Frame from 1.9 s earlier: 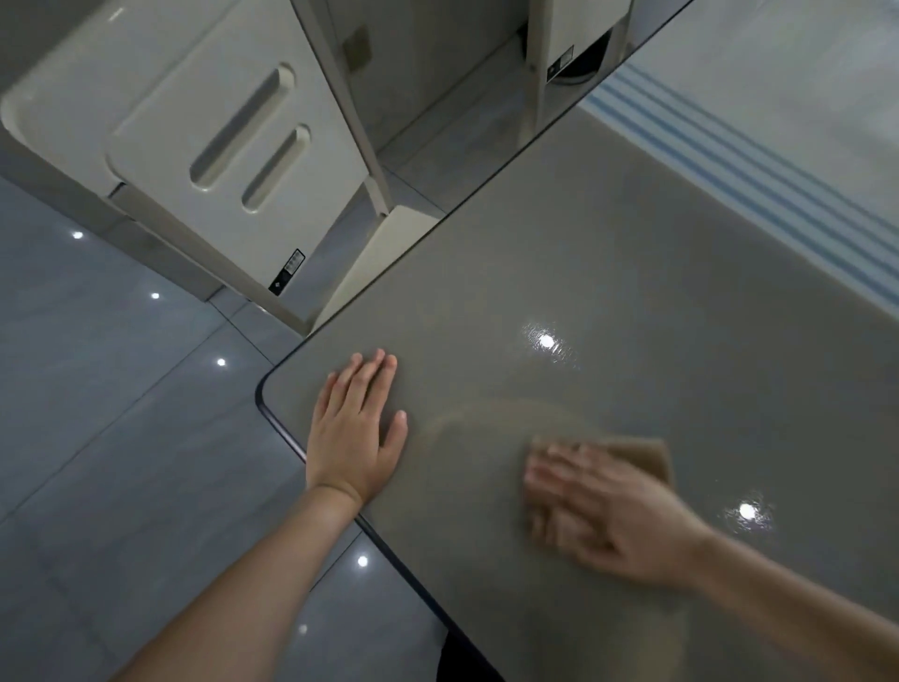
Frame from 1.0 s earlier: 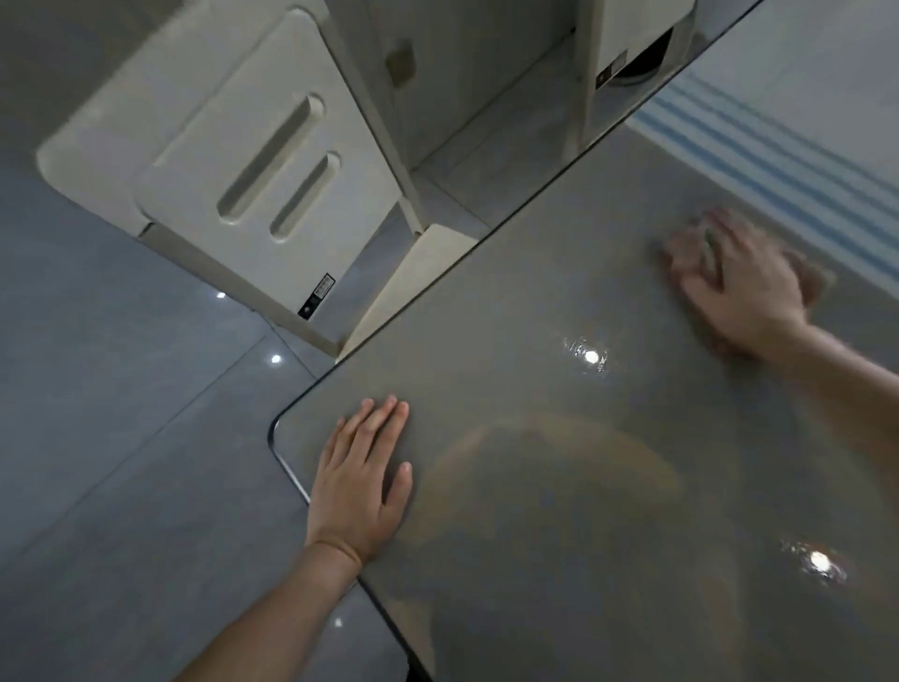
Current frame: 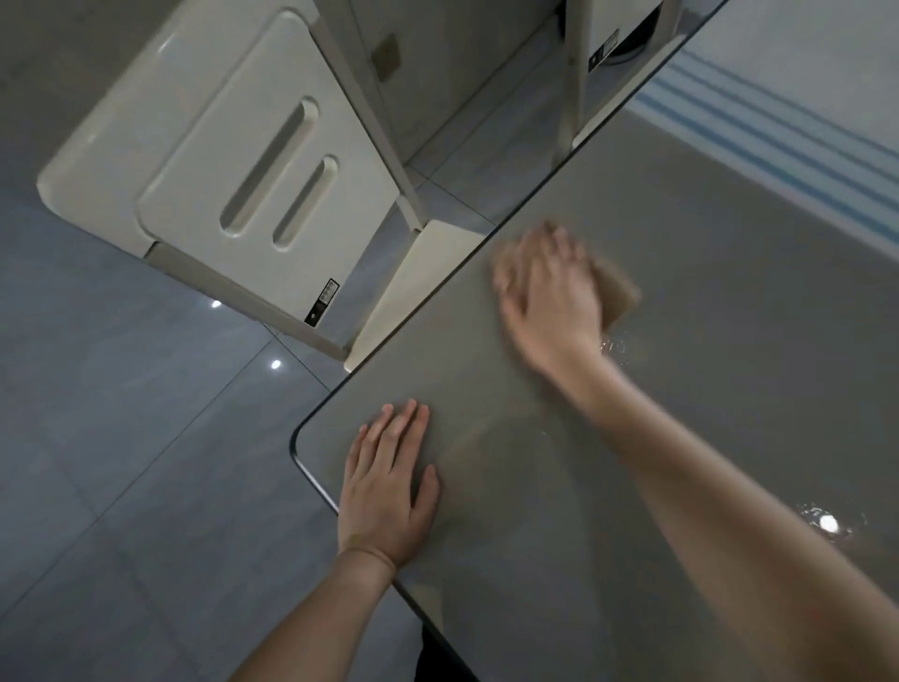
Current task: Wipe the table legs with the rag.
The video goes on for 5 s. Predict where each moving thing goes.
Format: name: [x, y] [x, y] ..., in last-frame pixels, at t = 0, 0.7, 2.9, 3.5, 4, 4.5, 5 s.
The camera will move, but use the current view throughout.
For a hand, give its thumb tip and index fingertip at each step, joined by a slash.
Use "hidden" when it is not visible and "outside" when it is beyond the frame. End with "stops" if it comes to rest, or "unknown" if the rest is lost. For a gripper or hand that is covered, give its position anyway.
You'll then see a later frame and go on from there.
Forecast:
brown rag: [565, 288] [571, 404] hidden [392, 481] [383, 473] [398, 464] [402, 458]
left hand: [429, 463]/[419, 407] [428, 472]/[421, 414] [285, 503]/[304, 488] [357, 472]/[377, 437] [355, 482]/[385, 435] [348, 459]/[388, 431] [355, 443]/[390, 426]
right hand: [513, 279]/[536, 240] [513, 395]/[553, 351] unknown

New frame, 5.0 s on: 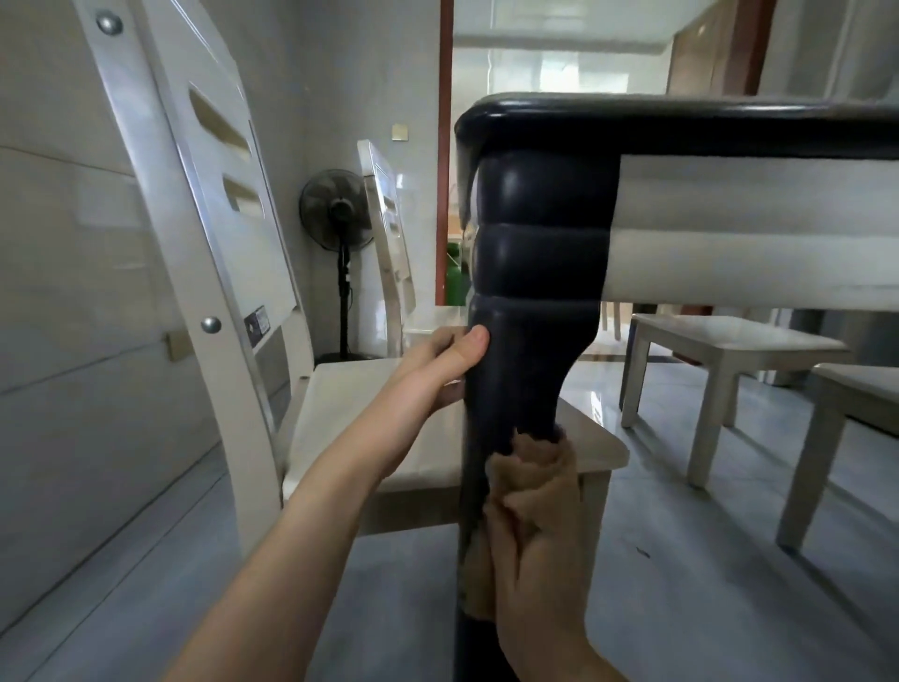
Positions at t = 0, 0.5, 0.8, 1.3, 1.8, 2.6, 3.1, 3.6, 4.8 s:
brown rag: [523, 503] [535, 382] [524, 468] outside [512, 623] outside [521, 567] outside [526, 494]
left hand: [482, 333]/[496, 342] [479, 344]/[498, 349] [479, 341]/[486, 355] [490, 367]/[481, 357] [490, 381]/[484, 360] [492, 386]/[484, 357] [488, 388]/[480, 358] [484, 392]/[486, 371] [488, 399]/[484, 354]
right hand: [499, 464]/[516, 433] [506, 381]/[555, 349] [509, 434]/[517, 410] outside/[484, 668] [492, 605]/[489, 602] [487, 663]/[488, 640] [494, 556]/[489, 559] outside [487, 482]/[497, 472]

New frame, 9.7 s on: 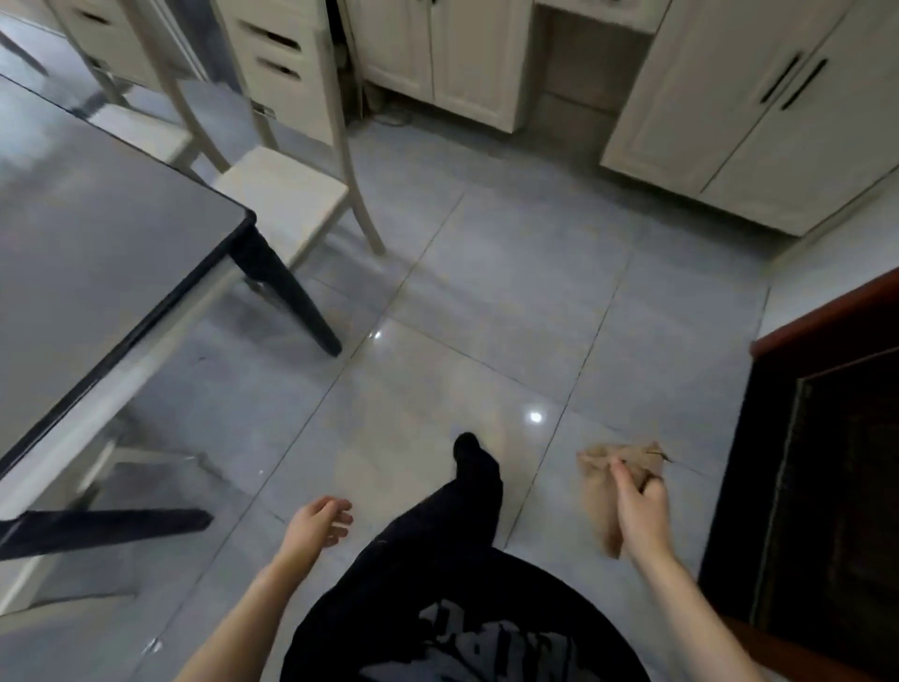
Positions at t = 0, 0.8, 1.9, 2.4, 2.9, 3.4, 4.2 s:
brown rag: [615, 485] [538, 176] [294, 250] [297, 293] [269, 253] [260, 243] [277, 260]
left hand: [339, 508]/[351, 515] [410, 330]/[422, 325] [266, 300]/[264, 296] [254, 275]/[257, 268] [240, 277]/[252, 267] [270, 297]/[278, 290] [281, 288]/[268, 284]
right hand: [614, 461]/[616, 461] [527, 162]/[525, 163] [291, 244]/[279, 241] [290, 297]/[285, 287] [266, 258]/[259, 249] [258, 251]/[244, 235] [273, 265]/[266, 261]

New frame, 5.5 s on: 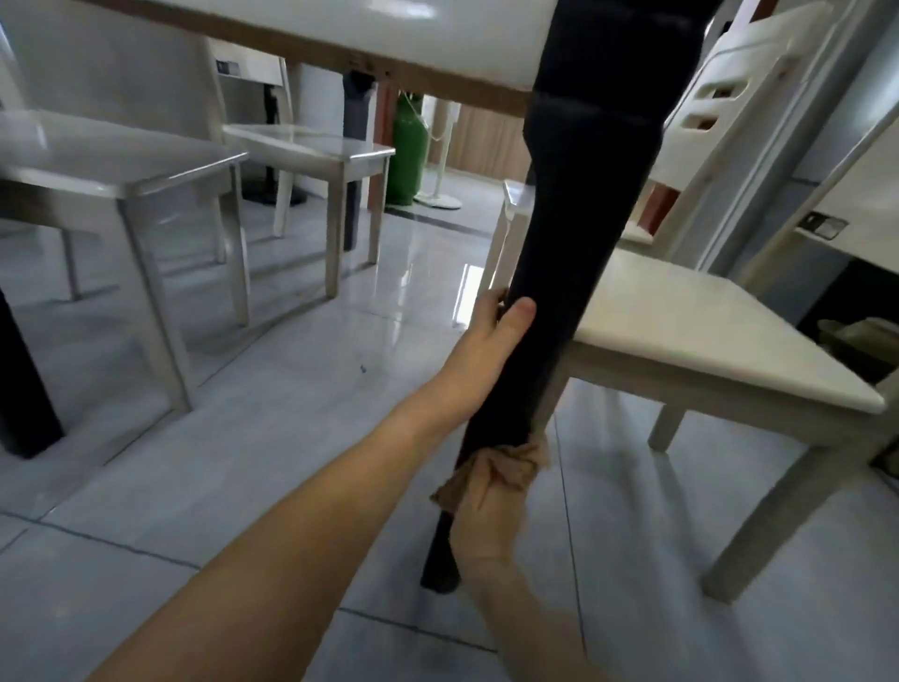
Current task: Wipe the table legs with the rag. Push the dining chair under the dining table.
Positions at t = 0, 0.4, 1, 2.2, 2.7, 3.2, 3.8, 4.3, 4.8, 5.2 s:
brown rag: [492, 471] [526, 426] [447, 563] [554, 582] hidden hidden hidden [635, 12] outside outside
left hand: [528, 300]/[529, 297] [526, 303]/[526, 299] [525, 300]/[524, 295] [512, 349]/[515, 334] unknown
right hand: [482, 450]/[498, 430] [517, 422]/[524, 406] [448, 513]/[467, 514] [587, 510]/[569, 516] unknown

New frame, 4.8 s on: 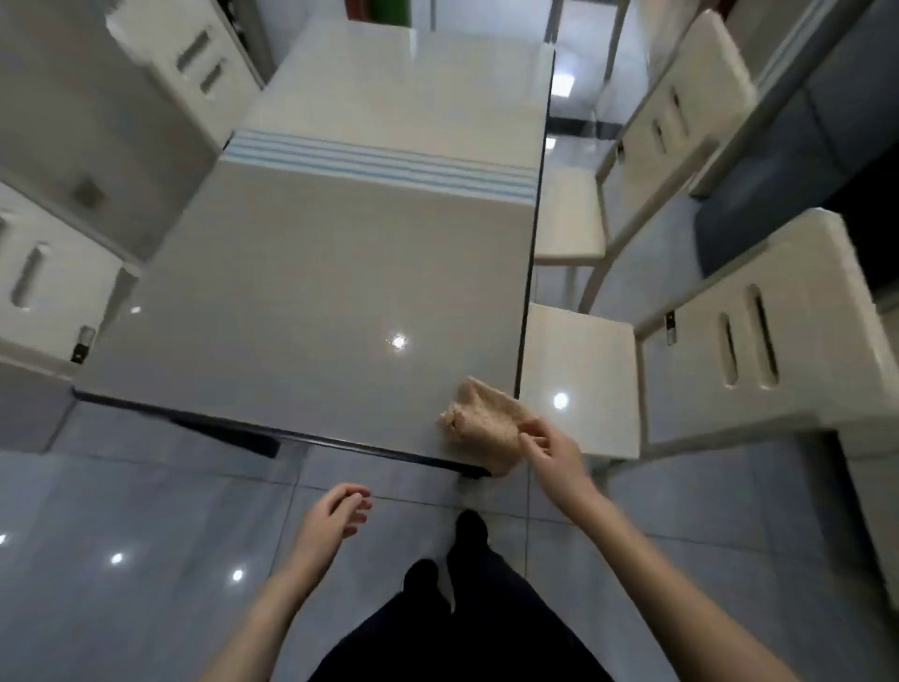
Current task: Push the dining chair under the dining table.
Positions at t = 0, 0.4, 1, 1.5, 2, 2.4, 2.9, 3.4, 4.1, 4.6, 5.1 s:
white dining chair: [646, 373] [646, 373] [646, 373] [646, 373] [668, 368] [669, 344] [654, 349] [593, 331] [537, 311] [518, 315] [509, 310]
left hand: [356, 500]/[370, 503] [416, 536]/[426, 551] [603, 618]/[607, 634] [739, 500]/[754, 514] [890, 337]/[858, 326] [889, 321]/[849, 343] outside/[817, 352] [786, 284]/[709, 326] [634, 255]/[582, 299] [596, 254]/[558, 299] [604, 252]/[559, 290]
right hand: [518, 437]/[512, 431] outside outside outside outside outside/[873, 246] [808, 243]/[816, 246] [708, 216]/[718, 226] [590, 194]/[607, 200] [566, 189]/[582, 197] [573, 188]/[581, 197]

